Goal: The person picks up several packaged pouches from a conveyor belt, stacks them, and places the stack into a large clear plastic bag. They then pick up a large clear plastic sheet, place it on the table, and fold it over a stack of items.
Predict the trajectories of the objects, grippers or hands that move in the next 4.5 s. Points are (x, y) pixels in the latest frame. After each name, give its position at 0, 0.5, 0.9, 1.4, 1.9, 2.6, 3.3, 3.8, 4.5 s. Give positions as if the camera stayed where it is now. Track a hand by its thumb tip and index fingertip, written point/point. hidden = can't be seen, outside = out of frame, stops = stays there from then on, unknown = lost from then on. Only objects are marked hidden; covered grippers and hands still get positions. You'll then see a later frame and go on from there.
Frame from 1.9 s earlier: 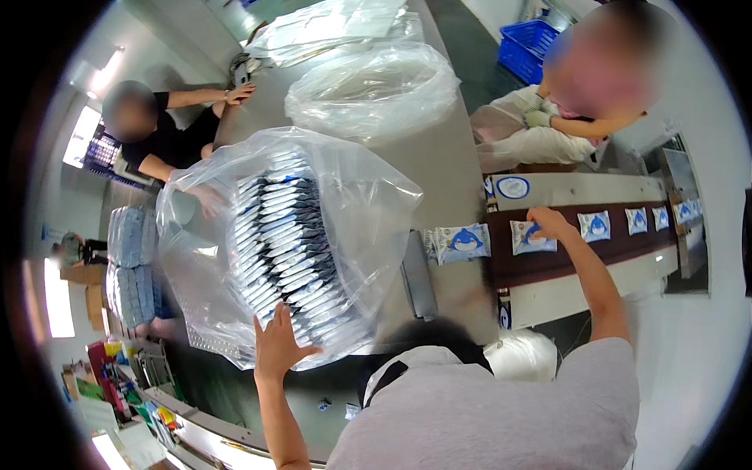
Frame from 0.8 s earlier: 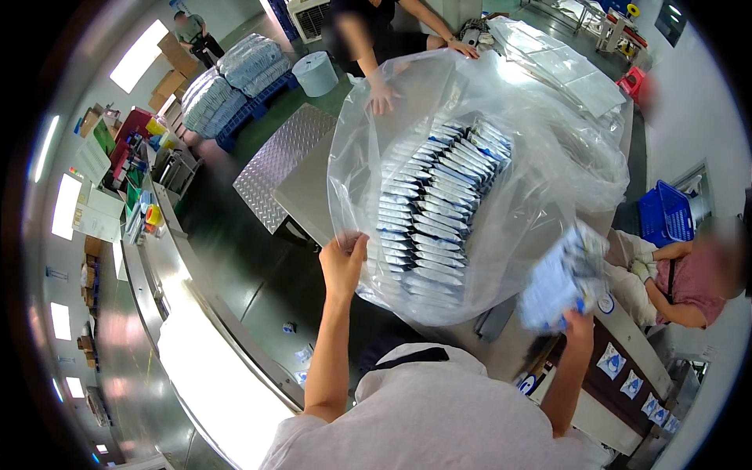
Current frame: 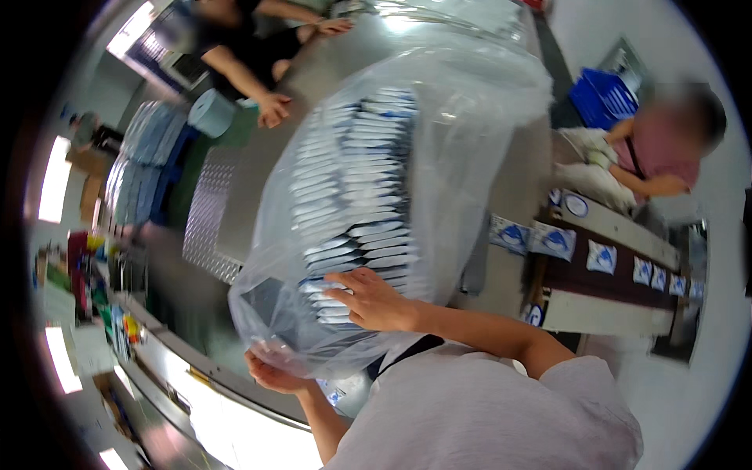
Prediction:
stack of blue and white pouches: (510, 234) (510, 234) (510, 234) (510, 234) (520, 254) (518, 268) (462, 320) (486, 286) (385, 255)
long gray case: (475, 261) (475, 261) (475, 261) (475, 261) (475, 261) (475, 261) (465, 235) (471, 244) (480, 257)
left hand: (247, 363)/(261, 345) (349, 372)/(353, 381) (338, 376)/(342, 383) (454, 310)/(461, 311) (518, 262)/(518, 269) (518, 267)/(503, 262) (445, 325)/(455, 306) (484, 306)/(479, 278) (231, 208)/(230, 206)
right hand: (349, 312)/(336, 283) (524, 299)/(527, 298) (625, 256)/(620, 248) (608, 263)/(609, 248) (525, 257)/(522, 230) (512, 281)/(525, 257) (454, 265)/(459, 246) (536, 275)/(540, 240) (413, 292)/(392, 228)

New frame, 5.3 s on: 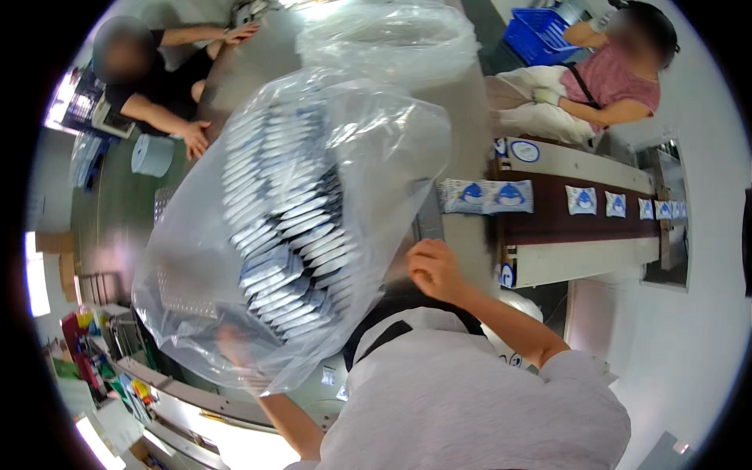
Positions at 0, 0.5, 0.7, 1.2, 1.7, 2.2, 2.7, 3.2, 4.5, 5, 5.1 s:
large clear plastic bag of pouches: (288, 229) (287, 223) (287, 223) (287, 223) (287, 223) (272, 241) (269, 240) (295, 218) stops
stack of blue and white pouches: (472, 196) (472, 196) (472, 196) (472, 234) (449, 230) (285, 211) (251, 247) (251, 247) hidden hidden hidden
stack of blue and white pouches: hidden hidden hidden hidden hidden (467, 202) (467, 202) (467, 202) (467, 202) (464, 249) (466, 246)
left hand: (233, 321)/(232, 315) (330, 359)/(331, 358) (332, 367)/(332, 366) (266, 364)/(264, 360) (222, 255)/(201, 175) (88, 194)/(86, 192) (92, 266)/(84, 262) (346, 308)/(349, 307) (353, 384)/(352, 382) (207, 372)/(203, 365) (246, 306)/(216, 285)
right hand: (415, 270)/(417, 273) (547, 198)/(546, 187) (516, 202)/(512, 188) (472, 248)/(483, 218) (456, 251)/(444, 190) (311, 225)/(289, 171) (250, 265)/(253, 241) (347, 262)/(365, 281) (516, 209)/(508, 188) (473, 264)/(474, 232) (475, 266)/(479, 232)

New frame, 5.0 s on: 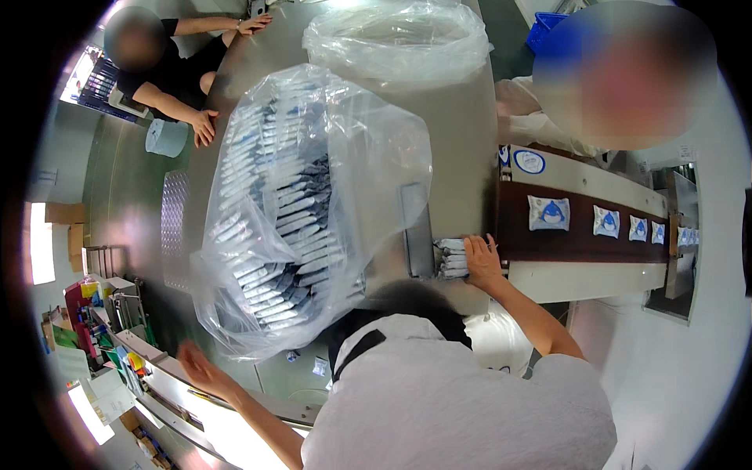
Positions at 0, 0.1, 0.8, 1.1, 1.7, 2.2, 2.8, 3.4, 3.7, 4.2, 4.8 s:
large clear plastic bag of pouches: (296, 209) (296, 209) (239, 228) (220, 229) (227, 228) (288, 208) (288, 208) (288, 208) (288, 208) (229, 207) (243, 219)
stack of blue and white pouches: (454, 257) (457, 254) (253, 237) (211, 184) (218, 202) hidden hidden hidden hidden hidden hidden
stack of blue and white pouches: hidden hidden (463, 205) (463, 205) (463, 205) (463, 205) (463, 205) (457, 241) (465, 226) (243, 136) (214, 159)
left hand: (190, 349)/(187, 343) (224, 293)/(198, 271) (104, 199)/(105, 202) (99, 187)/(101, 183) (97, 236)/(97, 212) (308, 329)/(311, 329) (311, 349)/(314, 347) (120, 337)/(116, 330) (226, 176)/(247, 140) (96, 150)/(95, 148) (102, 166)/(103, 154)
right hand: (465, 273)/(468, 241) (466, 276)/(474, 242) (312, 253)/(294, 181) (244, 188)/(227, 153) (243, 230)/(237, 204) (482, 272)/(480, 268) (564, 223)/(561, 205) (468, 256)/(472, 225) (461, 243)/(480, 205) (275, 151)/(262, 108) (251, 191)/(244, 170)

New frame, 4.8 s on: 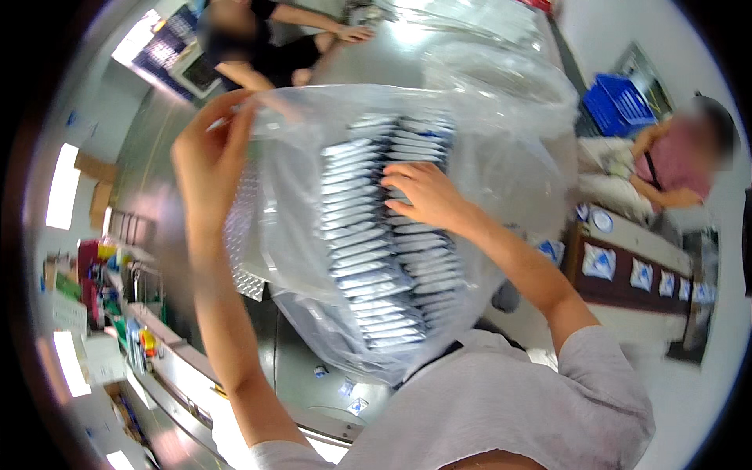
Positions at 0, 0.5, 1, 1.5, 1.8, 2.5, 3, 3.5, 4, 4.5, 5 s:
large clear plastic bag of pouches: (376, 229) (414, 217) (414, 217) (414, 217) (414, 217) (414, 217) (414, 217) (415, 214) (402, 175) (395, 179) (393, 206)
stack of blue and white pouches: (549, 251) (549, 251) (549, 251) (549, 251) (549, 251) (539, 254) (590, 254) (467, 187) (353, 129) (349, 122) (361, 126)
long gray case: (508, 288) (508, 288) (511, 266) stops
left hand: (247, 106)/(248, 93) (346, 333)/(346, 332) (452, 319)/(454, 309) (483, 304)/(495, 281) (510, 309)/(509, 304) (531, 259)/(531, 266) (584, 280)/(561, 246) (359, 89)/(363, 82) (349, 5)/(348, 2) (328, 18)/(339, 7) (370, 310)/(335, 263)
right hand: (392, 203)/(388, 180) (513, 327)/(518, 323) (504, 293)/(509, 292) (634, 273)/(634, 261) (613, 269)/(613, 255) (543, 275)/(537, 242) (568, 288)/(575, 249) (458, 195)/(462, 167) (362, 136)/(350, 116) (356, 116)/(370, 105) (442, 255)/(438, 252)

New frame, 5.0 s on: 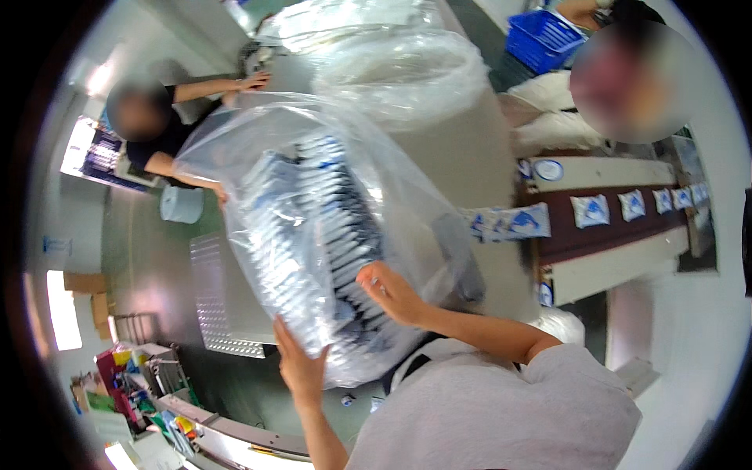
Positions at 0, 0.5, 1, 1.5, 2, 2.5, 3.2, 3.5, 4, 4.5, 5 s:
large clear plastic bag of pouches: (323, 241) (317, 249) (320, 257) (334, 254) (337, 269) (341, 276) (339, 295) (353, 292) (354, 267) stops
stack of blue and white pouches: (491, 224) (491, 224) (516, 220) (503, 251) (501, 234) (371, 307) (395, 328) (402, 340) hidden hidden hidden
left hand: (328, 347)/(278, 317) (279, 392)/(287, 398) (272, 429)/(293, 437) (284, 425)/(280, 424) (307, 418)/(254, 422) (468, 349)/(463, 350) (484, 359)/(480, 358) (472, 364)/(457, 354) (397, 323)/(387, 303) (394, 327)/(386, 306) (401, 323)/(393, 304)
right hand: (372, 278)/(369, 275) (574, 208)/(570, 196) (547, 220)/(537, 203) (514, 264)/(505, 236) (513, 240)/(502, 218) (407, 323)/(385, 293) (410, 335)/(387, 301) (442, 303)/(436, 289) (595, 216)/(592, 201) (610, 217)/(605, 204) (516, 252)/(509, 225)

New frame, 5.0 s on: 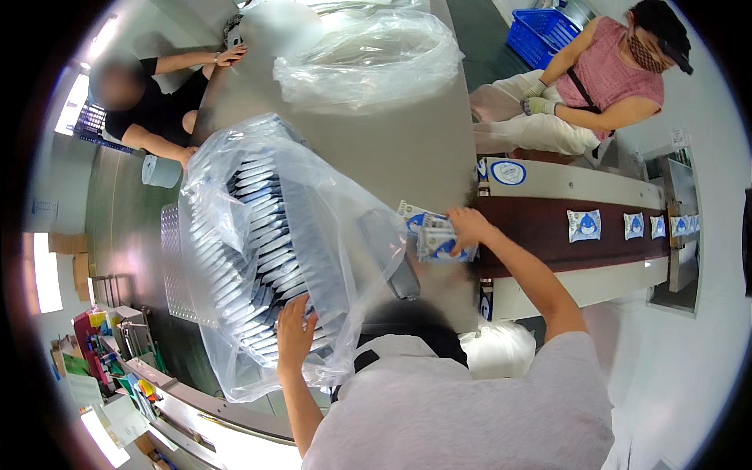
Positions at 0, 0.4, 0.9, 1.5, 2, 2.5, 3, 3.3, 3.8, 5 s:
stack of blue and white pouches: (439, 235) (431, 227) (413, 195) (274, 278) (289, 261) hidden hidden hidden hidden hidden
stack of blue and white pouches: hidden hidden hidden (437, 224) (437, 224) (437, 224) (437, 224) (437, 224) (438, 232) (420, 225)
left hand: (313, 315)/(307, 296) (321, 310)/(309, 294) (251, 279)/(224, 257) (273, 273)/(264, 259) (295, 269)/(285, 254) (286, 268)/(282, 255) (283, 271)/(278, 259) (283, 273)/(279, 261) (285, 274)/(281, 262) (293, 275)/(284, 263)
right hand: (455, 255)/(453, 225) (429, 242)/(431, 216) (427, 207)/(415, 176) (295, 288)/(280, 263) (295, 250)/(294, 255) (410, 280)/(409, 272) (583, 220)/(578, 206) (566, 229)/(565, 210) (451, 238)/(456, 212) (428, 235)/(420, 203)

